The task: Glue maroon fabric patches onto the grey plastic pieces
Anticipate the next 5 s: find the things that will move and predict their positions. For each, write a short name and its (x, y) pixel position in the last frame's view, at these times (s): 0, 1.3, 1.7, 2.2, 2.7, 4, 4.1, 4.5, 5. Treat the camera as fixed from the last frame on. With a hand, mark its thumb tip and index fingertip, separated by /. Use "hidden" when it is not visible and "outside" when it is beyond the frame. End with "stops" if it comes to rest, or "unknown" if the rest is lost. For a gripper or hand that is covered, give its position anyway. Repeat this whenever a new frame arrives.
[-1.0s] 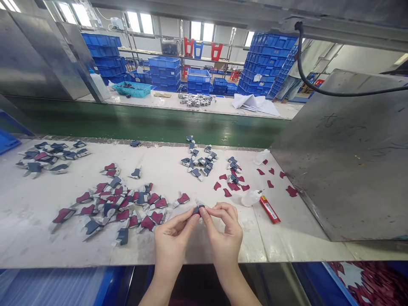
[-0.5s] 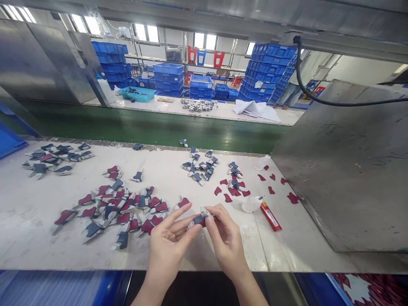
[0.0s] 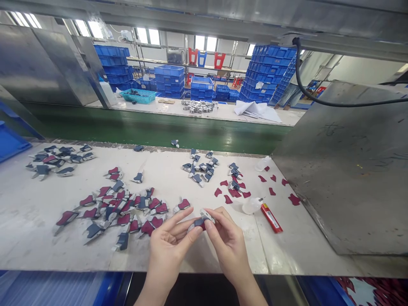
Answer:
grey plastic piece with maroon patch: (201, 223) (216, 205) (218, 204) (221, 216) (206, 212) (153, 226) (141, 221) hidden hidden
grey and white plastic piece: (175, 144) hidden (170, 140) (225, 181) stops
pile of maroon-patched plastic pieces: (119, 210) (119, 210) (119, 210) (119, 210) (119, 210) (114, 214) (112, 211) (94, 202) (82, 205)
right hand: (207, 221)/(201, 210) (213, 206)/(212, 192) (224, 200)/(216, 197) (228, 208)/(221, 207) (213, 212)/(209, 207) (153, 230)/(155, 223) (140, 226)/(144, 219) (85, 232)/(94, 220) (160, 215)/(159, 208)

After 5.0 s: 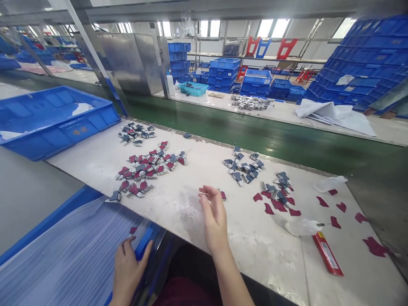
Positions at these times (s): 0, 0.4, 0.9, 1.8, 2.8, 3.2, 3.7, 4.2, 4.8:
translucent glue bottle: (302, 227) (302, 227) (302, 227) (296, 258) (278, 246) (279, 246) (283, 250) (281, 252) (267, 241)
grey and white plastic piece: (237, 177) (237, 177) (237, 177) (238, 217) (237, 224) (237, 223) stops
left hand: (149, 242)/(137, 236) (145, 247)/(143, 248) (175, 255)/(179, 250) (235, 216)/(236, 215) (234, 224)/(236, 221) stops
right hand: (203, 195)/(202, 189) (296, 233)/(301, 225) (276, 228)/(279, 217) (285, 248)/(288, 240) (270, 237)/(268, 233) (269, 237)/(269, 232) (274, 241)/(273, 237) (272, 241)/(271, 237) (260, 235)/(259, 231)

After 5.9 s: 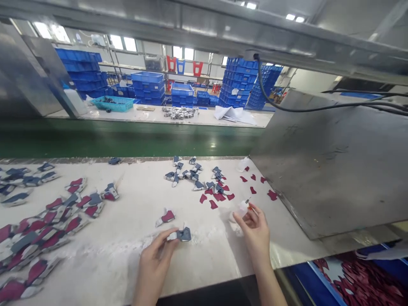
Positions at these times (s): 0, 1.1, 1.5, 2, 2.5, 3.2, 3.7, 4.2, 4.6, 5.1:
grey and white plastic piece: (181, 235) (173, 228) (180, 230) (182, 234) (180, 237) (187, 241) (184, 241) (185, 242) (186, 244) (187, 237)
maroon fabric patch: (213, 204) (210, 209) (189, 236) (185, 237) (187, 242) (191, 249) (187, 248) (188, 249) (190, 249) (187, 244)
left hand: (177, 236)/(177, 230) (167, 229)/(170, 223) (179, 234)/(177, 224) (184, 240)/(181, 228) (184, 240)/(181, 230) (190, 249)/(188, 236) (188, 246)/(183, 238) (187, 247)/(185, 234) (191, 250)/(186, 239) (188, 247)/(186, 231)
right hand: (236, 212)/(248, 204) (216, 210)/(208, 203) (195, 229)/(191, 223) (192, 229)/(186, 225) (195, 234)/(183, 232) (197, 237)/(190, 234) (194, 245)/(189, 236) (194, 245)/(189, 236) (196, 241)/(192, 235) (191, 234)/(188, 230)

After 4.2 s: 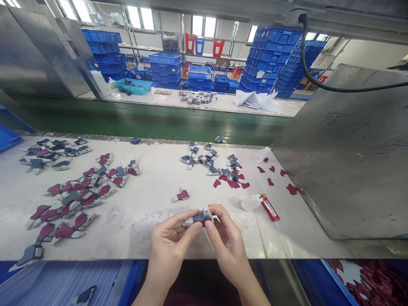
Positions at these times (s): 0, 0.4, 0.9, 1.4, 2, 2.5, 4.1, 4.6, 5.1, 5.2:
grey and white plastic piece: (200, 218) (201, 219) (201, 214) (197, 218) (199, 228) (196, 225) hidden hidden hidden hidden
grey and white plastic piece: (219, 140) (219, 140) (219, 140) (219, 140) (219, 140) (219, 140) (198, 144) hidden hidden hidden
grey and white plastic piece: hidden hidden hidden hidden hidden hidden (256, 132) (249, 134) (205, 149) hidden
left hand: (202, 222)/(200, 211) (205, 225)/(201, 215) (201, 222)/(200, 208) (195, 222)/(198, 211) (197, 224)/(203, 222) (195, 223)/(199, 217) (206, 134)/(204, 135) (249, 139)/(249, 136) (201, 158)/(202, 155) (191, 184)/(189, 176)
right hand: (208, 222)/(203, 213) (210, 218)/(206, 212) (205, 212)/(201, 208) (199, 224)/(205, 201) (199, 228)/(197, 226) (198, 224)/(199, 225) unknown

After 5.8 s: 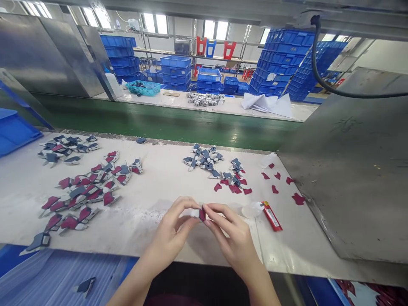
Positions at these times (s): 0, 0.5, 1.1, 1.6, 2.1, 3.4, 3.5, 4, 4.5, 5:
grey and white plastic piece: (199, 213) (197, 221) (199, 225) (200, 226) (201, 229) (209, 228) (209, 227) (211, 227) (212, 230) (219, 227)
maroon fabric patch: (202, 215) (202, 223) (202, 225) (204, 227) hidden hidden hidden (215, 228) (224, 228) (233, 228)
left hand: (197, 215)/(202, 210) (199, 221)/(205, 216) (200, 222)/(205, 215) (203, 224)/(208, 218) (203, 228)/(209, 221) (211, 228)/(215, 221) (210, 226)/(215, 220) (213, 227)/(216, 223) (212, 230)/(218, 225) (219, 227)/(222, 223)
right hand: (211, 220)/(201, 206) (209, 232)/(198, 226) (209, 230)/(200, 223) (209, 234)/(200, 230) (209, 238)/(200, 230) (218, 238)/(207, 224) (218, 237)/(207, 223) (219, 236)/(211, 228) (219, 237)/(211, 228) (239, 234)/(232, 235)

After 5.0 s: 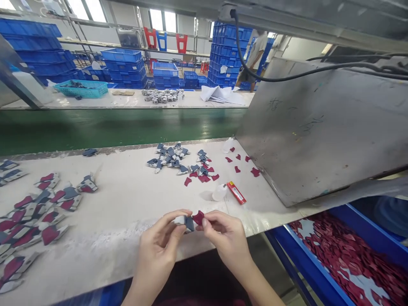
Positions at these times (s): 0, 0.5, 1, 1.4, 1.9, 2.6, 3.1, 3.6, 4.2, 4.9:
translucent glue bottle: (219, 193) (219, 193) (219, 193) (200, 221) (197, 218) (195, 218) (193, 217) (190, 217) (199, 214) (195, 213)
grey and white plastic piece: (186, 222) (173, 212) (165, 215) (167, 218) stops
maroon fabric patch: (199, 218) (250, 167) hidden hidden hidden hidden hidden hidden hidden hidden
left hand: (185, 222)/(188, 217) (174, 214)/(173, 208) (163, 219)/(163, 213) (160, 223)/(165, 218) (160, 222)/(165, 218) (160, 223)/(165, 218) (160, 223)/(165, 217) (160, 222)/(159, 211) stops
right hand: (205, 221)/(199, 224) (254, 169)/(251, 167) (212, 209)/(211, 193) (192, 219)/(197, 208) (192, 215)/(193, 213) (190, 215)/(190, 213) (189, 214)/(189, 213) (186, 215)/(187, 212) (194, 211)/(195, 210) (189, 211)/(191, 207)

